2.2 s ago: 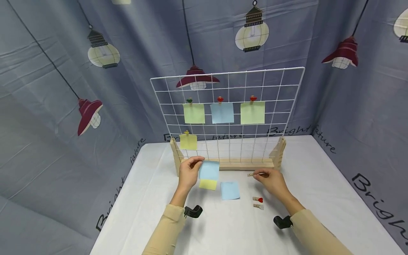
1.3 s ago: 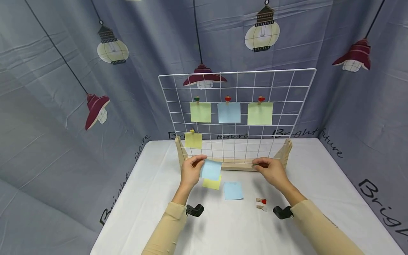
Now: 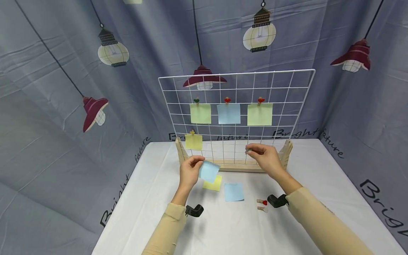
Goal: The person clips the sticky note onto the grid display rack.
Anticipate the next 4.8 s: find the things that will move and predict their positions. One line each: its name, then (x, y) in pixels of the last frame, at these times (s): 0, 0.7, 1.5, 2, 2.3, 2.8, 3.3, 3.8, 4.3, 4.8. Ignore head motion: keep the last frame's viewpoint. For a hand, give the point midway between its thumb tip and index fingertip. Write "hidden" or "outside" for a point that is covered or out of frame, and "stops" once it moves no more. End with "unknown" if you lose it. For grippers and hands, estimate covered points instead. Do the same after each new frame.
light blue sticky note: (209, 171) (212, 163) (215, 155) (216, 153) (215, 152) (216, 148) (215, 145) stops
wooden clip with green heart: (247, 150) (242, 146) (230, 142) (224, 140) (222, 140) (221, 138) (220, 135) stops
left hand: (208, 160) (211, 154) (211, 147) (212, 145) (212, 144) (212, 140) (212, 138) stops
right hand: (252, 150) (247, 144) (237, 140) (230, 138) (229, 138) (228, 136) (226, 133) (224, 134) stops

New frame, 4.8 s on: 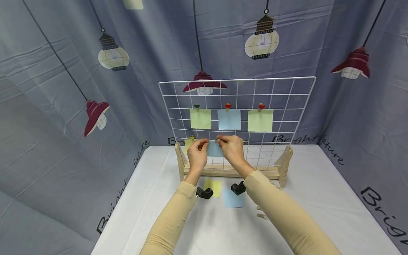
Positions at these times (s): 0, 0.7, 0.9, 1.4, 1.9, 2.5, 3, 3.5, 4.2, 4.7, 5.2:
left hand: (214, 141) (213, 141) (213, 141) (216, 142) (217, 143) (219, 147) (216, 153) (215, 157) (213, 164) (211, 170) (213, 175)
right hand: (222, 139) (222, 137) (222, 137) (222, 139) (226, 142) (239, 149) (251, 156) (264, 158) (273, 163) (275, 167) (276, 171)

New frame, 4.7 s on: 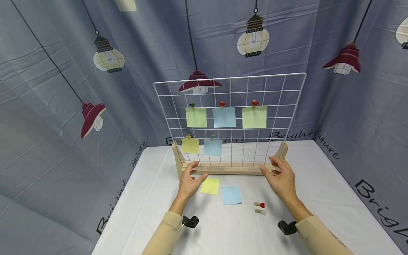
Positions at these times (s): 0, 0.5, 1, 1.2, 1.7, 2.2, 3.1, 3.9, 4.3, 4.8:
yellow sticky note: (210, 186) (210, 186) (210, 186) (210, 186) (210, 186) (210, 186) (209, 185) (213, 178) (214, 176) (216, 176)
left hand: (208, 168) (210, 173) (209, 175) (209, 177) (210, 177) (212, 177) (210, 178) (212, 171) stops
right hand: (271, 163) (272, 167) (268, 169) (267, 170) (266, 174) (267, 175) (268, 178) (267, 182) (266, 185) (267, 188)

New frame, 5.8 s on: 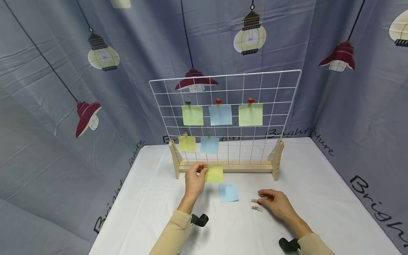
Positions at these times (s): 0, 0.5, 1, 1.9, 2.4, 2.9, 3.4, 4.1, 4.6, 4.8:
yellow sticky note: (215, 174) (215, 174) (216, 175) (217, 174) (218, 173) (218, 172) (219, 169) (219, 165) (225, 161) (227, 160)
wooden clip with red heart: (256, 201) (256, 201) (256, 201) (257, 197) (257, 191) (257, 187) (256, 181) (254, 171) (251, 164) (250, 161)
left hand: (213, 167) (214, 167) (215, 168) (215, 167) (216, 165) (216, 164) (216, 162) (217, 158) (223, 154) (225, 153)
right hand: (264, 197) (264, 202) (264, 201) (264, 196) (261, 190) (261, 185) (261, 178) (259, 170) (256, 163) (255, 160)

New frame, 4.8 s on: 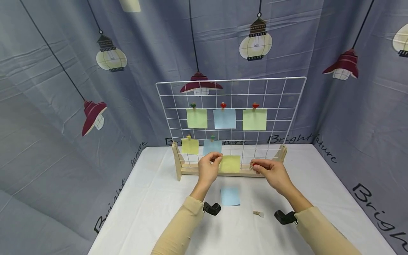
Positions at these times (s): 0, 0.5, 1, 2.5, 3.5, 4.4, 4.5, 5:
yellow sticky note: (230, 164) (233, 159) (236, 156) (236, 150) stops
wooden clip with red heart: (252, 165) (249, 158) (246, 152) (241, 140) stops
left hand: (227, 156) (229, 152) (232, 148) (234, 143) stops
right hand: (258, 164) (255, 157) (252, 151) (249, 138) (245, 137) stops

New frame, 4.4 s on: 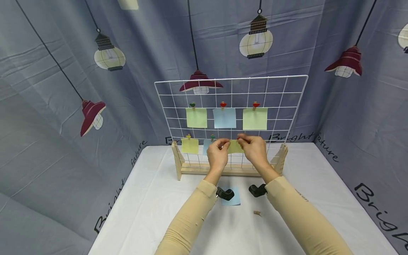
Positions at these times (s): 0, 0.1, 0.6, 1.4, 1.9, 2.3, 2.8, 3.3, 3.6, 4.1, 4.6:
left hand: (235, 141) (235, 141) (234, 143) (235, 144) (231, 149) (227, 151) (223, 155) (221, 160) (222, 166) (224, 174) (225, 179)
right hand: (244, 137) (244, 137) (245, 136) (248, 140) (249, 148) (253, 154) (257, 159) (260, 164) (261, 167) (261, 169) (260, 172)

